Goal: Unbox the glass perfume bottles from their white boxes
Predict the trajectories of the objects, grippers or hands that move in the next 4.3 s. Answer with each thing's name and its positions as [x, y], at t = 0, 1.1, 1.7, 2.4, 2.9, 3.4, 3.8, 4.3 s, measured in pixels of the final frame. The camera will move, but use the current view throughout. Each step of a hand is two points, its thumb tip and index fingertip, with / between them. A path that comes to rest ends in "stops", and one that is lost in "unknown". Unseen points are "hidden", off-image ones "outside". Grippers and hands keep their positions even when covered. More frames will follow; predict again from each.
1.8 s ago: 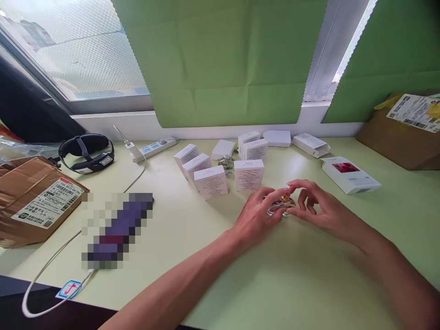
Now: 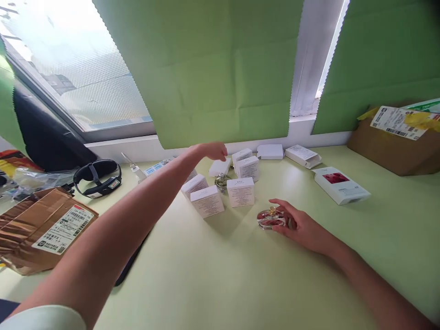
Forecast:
pink glass perfume bottle: [271, 219] [269, 219] [272, 224] [264, 223] [266, 223] [265, 220] [275, 193] [275, 193]
gold perfume cap: hidden hidden [263, 202] [264, 213] [266, 209] [265, 207] [278, 182] [278, 182]
white perfume box with red picture: [340, 184] [340, 184] [340, 184] [340, 184] [340, 184] [324, 174] [309, 192] [305, 204]
plain white cardboard box insert: [219, 167] [218, 165] [217, 163] [217, 163] [217, 163] [217, 163] [217, 163] [218, 158]
left hand: [226, 159]/[227, 156] [233, 162]/[233, 160] [268, 216]/[265, 203] [267, 219]/[265, 215] [272, 226]/[270, 216] [264, 231]/[265, 205] [223, 150]/[220, 141] [220, 169]/[211, 157]
right hand: [274, 224]/[269, 202] [275, 225]/[269, 202] [270, 232]/[265, 200] [272, 232]/[260, 211] [309, 194]/[316, 175] [340, 179]/[327, 174] [328, 184]/[315, 188] [319, 199]/[316, 192]

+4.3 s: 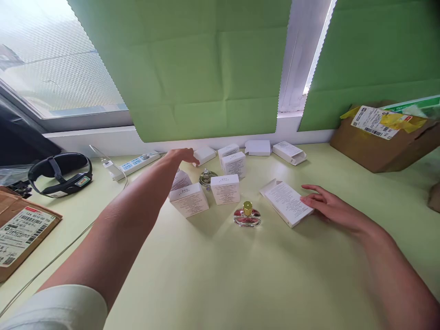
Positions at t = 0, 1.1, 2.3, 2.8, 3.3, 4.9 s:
white perfume box with red picture: [288, 202] [299, 230] stops
plain white cardboard box insert: [203, 154] [297, 206] [305, 190] [259, 223] [271, 235] hidden
left hand: [205, 166]/[196, 152] [270, 223]/[298, 188] [277, 217]/[265, 191] [251, 224]/[242, 192] [263, 247]/[247, 207] [276, 245]/[270, 218]
right hand: [301, 197]/[299, 189] [313, 196]/[289, 177] [345, 177]/[318, 172] [277, 223]/[263, 199] [274, 217]/[261, 205] unknown

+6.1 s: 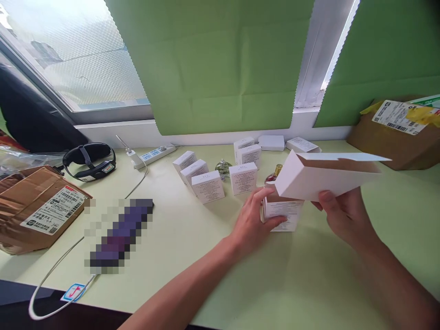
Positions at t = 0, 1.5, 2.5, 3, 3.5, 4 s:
plain white cardboard box insert: [325, 176] [294, 184] [298, 196] [285, 201] [282, 202] [280, 203]
left hand: [283, 220]/[272, 192] [272, 206]/[270, 189] [277, 214]/[273, 190] [276, 220]/[267, 194] [274, 224]/[269, 199] [272, 221]/[268, 196]
right hand: [313, 190]/[313, 180] [301, 192]/[296, 180] [320, 197]/[310, 189] [293, 215]/[294, 208] [299, 209]/[296, 211] [290, 209]/[298, 202]

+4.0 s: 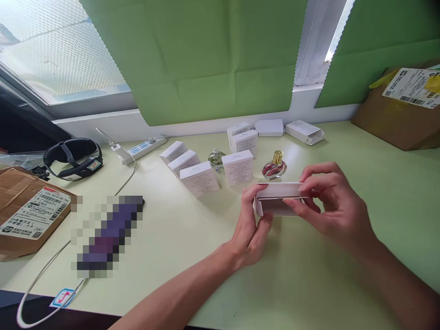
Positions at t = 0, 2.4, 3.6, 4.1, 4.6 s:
pink glass perfume bottle: [274, 170] [255, 180] [265, 184] [268, 188] hidden
gold perfume cap: [278, 157] [270, 152] [264, 173] [271, 181] [259, 185]
white perfume box with red picture: [279, 203] [267, 202] stops
left hand: [270, 215]/[265, 188] [253, 193]/[248, 173] [262, 193]/[259, 180] [262, 193]/[261, 186] [257, 190]/[259, 177]
right hand: [290, 202]/[300, 193] [266, 183]/[269, 167] [265, 193]/[273, 187] [265, 192]/[266, 197] [278, 180]/[262, 180]

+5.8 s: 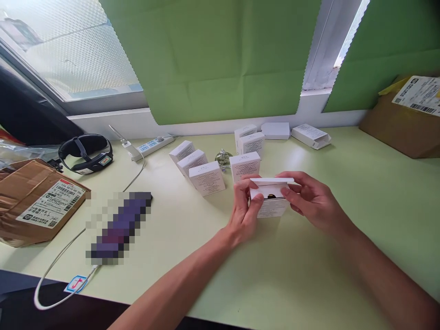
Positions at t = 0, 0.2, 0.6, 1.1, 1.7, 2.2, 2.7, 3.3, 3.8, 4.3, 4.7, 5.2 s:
white perfume box with red picture: [271, 202] [271, 202] [269, 202] [270, 203] [270, 202] [269, 199] [304, 156] [269, 135] stops
open white perfume box with barcode: [311, 136] [311, 136] [311, 136] [311, 136] [311, 136] [311, 136] [311, 136] [311, 136] [308, 134] [312, 194] [291, 220] [287, 220]
left hand: [259, 194]/[254, 190] [257, 196]/[249, 188] [260, 195]/[263, 189] [260, 195]/[268, 197] [268, 203]/[268, 204] [264, 203]/[269, 201] [273, 209]/[278, 192] [274, 210]/[278, 201] [273, 208]/[277, 200] [285, 213]/[275, 182] [279, 206]/[280, 191] [205, 180]/[210, 166]
right hand: [283, 192]/[275, 180] [287, 191]/[275, 184] [283, 194]/[276, 190] [284, 199]/[277, 196] [282, 203]/[278, 205] [283, 205]/[273, 199] [316, 153]/[316, 142] [274, 134]/[272, 129] [306, 138]/[320, 130] [331, 197]/[323, 160] [276, 152]/[269, 129] [223, 168]/[215, 135]

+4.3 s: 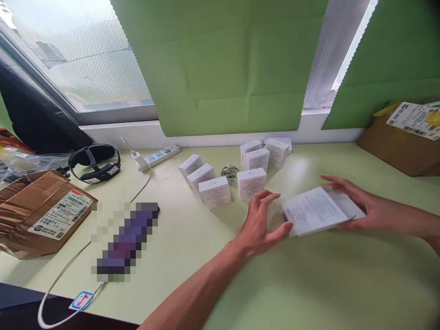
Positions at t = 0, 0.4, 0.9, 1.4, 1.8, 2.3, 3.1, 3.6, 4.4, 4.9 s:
open white perfume box with barcode: [318, 210] [299, 236] [295, 237] stops
green glass perfume bottle: [230, 172] [230, 172] [228, 172] [224, 145] [307, 157] [308, 190] [304, 192] [298, 196] [281, 207] [279, 211]
closed white perfume box with printed text: [215, 192] [215, 192] [218, 191] [195, 173] [189, 128] [219, 152] stops
small silver spray nozzle: hidden hidden hidden [230, 184] [230, 184] [230, 184] [231, 173] [233, 164] [286, 199] [289, 204]
left hand: [293, 230]/[283, 199] [288, 223]/[288, 208] [215, 194]/[220, 181] [188, 163]/[191, 153] [188, 117]/[184, 111] [221, 146]/[220, 142] [227, 185]/[231, 184] [235, 167]/[238, 167] [290, 207]/[289, 189] [299, 221]/[296, 195]
right hand: [337, 214]/[328, 177] [285, 171]/[277, 149] [231, 181]/[223, 149] [229, 150]/[227, 109] [314, 157]/[334, 114] [315, 192]/[326, 173] [309, 196]/[308, 181] [303, 201]/[299, 185] [295, 211]/[283, 199] [300, 217]/[287, 210]

